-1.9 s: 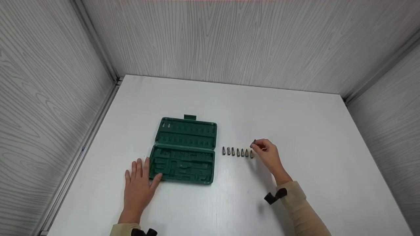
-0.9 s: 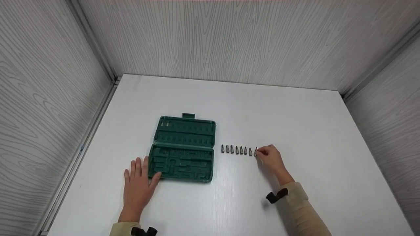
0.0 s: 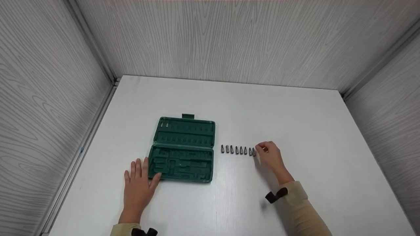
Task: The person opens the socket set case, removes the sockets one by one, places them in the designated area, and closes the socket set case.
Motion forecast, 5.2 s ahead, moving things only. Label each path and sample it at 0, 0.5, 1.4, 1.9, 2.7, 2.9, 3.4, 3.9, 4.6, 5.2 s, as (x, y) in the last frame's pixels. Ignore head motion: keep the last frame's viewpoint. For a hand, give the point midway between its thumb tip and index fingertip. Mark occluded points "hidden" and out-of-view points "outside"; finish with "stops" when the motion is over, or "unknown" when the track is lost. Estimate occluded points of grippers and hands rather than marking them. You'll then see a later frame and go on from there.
right hand: (253, 144) (236, 140) (191, 139) (173, 134) (165, 123) stops

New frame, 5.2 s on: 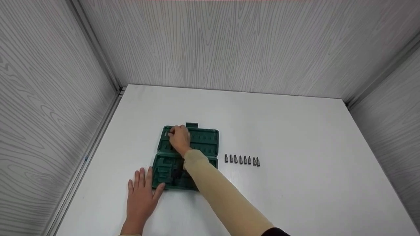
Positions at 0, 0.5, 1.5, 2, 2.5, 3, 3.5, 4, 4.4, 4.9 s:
small metal bit socket: (171, 132) (170, 128) (178, 134) (187, 143) (204, 151) (220, 153) (242, 159) (265, 163) stops
right hand: (167, 130) (167, 126) (175, 132) (184, 141) (201, 148) (216, 152) (239, 157) (261, 159) stops

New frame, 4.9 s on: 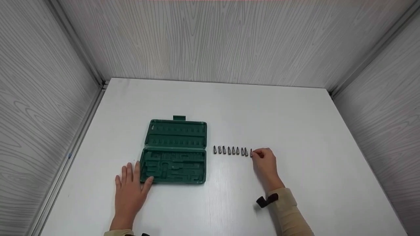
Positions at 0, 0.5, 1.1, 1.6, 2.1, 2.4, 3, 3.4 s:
right hand: (250, 150) (250, 149) (232, 148) (211, 149) (191, 148) (181, 146) (166, 137) unknown

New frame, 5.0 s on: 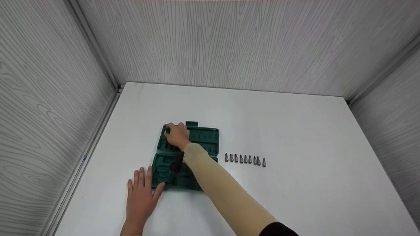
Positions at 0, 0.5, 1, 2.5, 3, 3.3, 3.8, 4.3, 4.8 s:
small metal bit socket: (165, 132) (165, 132) (166, 132) (166, 137) (175, 143) (187, 149) (212, 155) (240, 158) (268, 158)
right hand: (163, 127) (162, 127) (162, 128) (163, 134) (172, 141) (183, 146) (209, 152) (237, 155) (263, 155)

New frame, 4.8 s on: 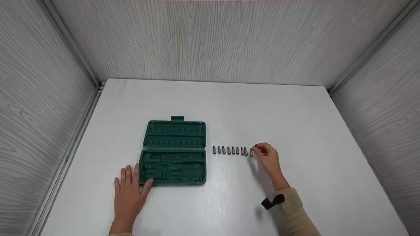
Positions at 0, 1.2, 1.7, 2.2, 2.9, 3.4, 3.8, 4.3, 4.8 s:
green plastic socket set case: (174, 151) (174, 151) (174, 151) (174, 151) (174, 151) (174, 151) (174, 151) (172, 159) (170, 165)
right hand: (250, 145) (256, 148) (248, 138) (223, 127) (201, 120) (201, 115) (201, 116) (190, 138) (187, 165)

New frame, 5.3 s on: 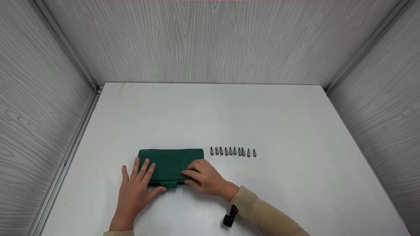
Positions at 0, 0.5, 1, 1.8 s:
right hand: (181, 175) (172, 173) (172, 172) unknown

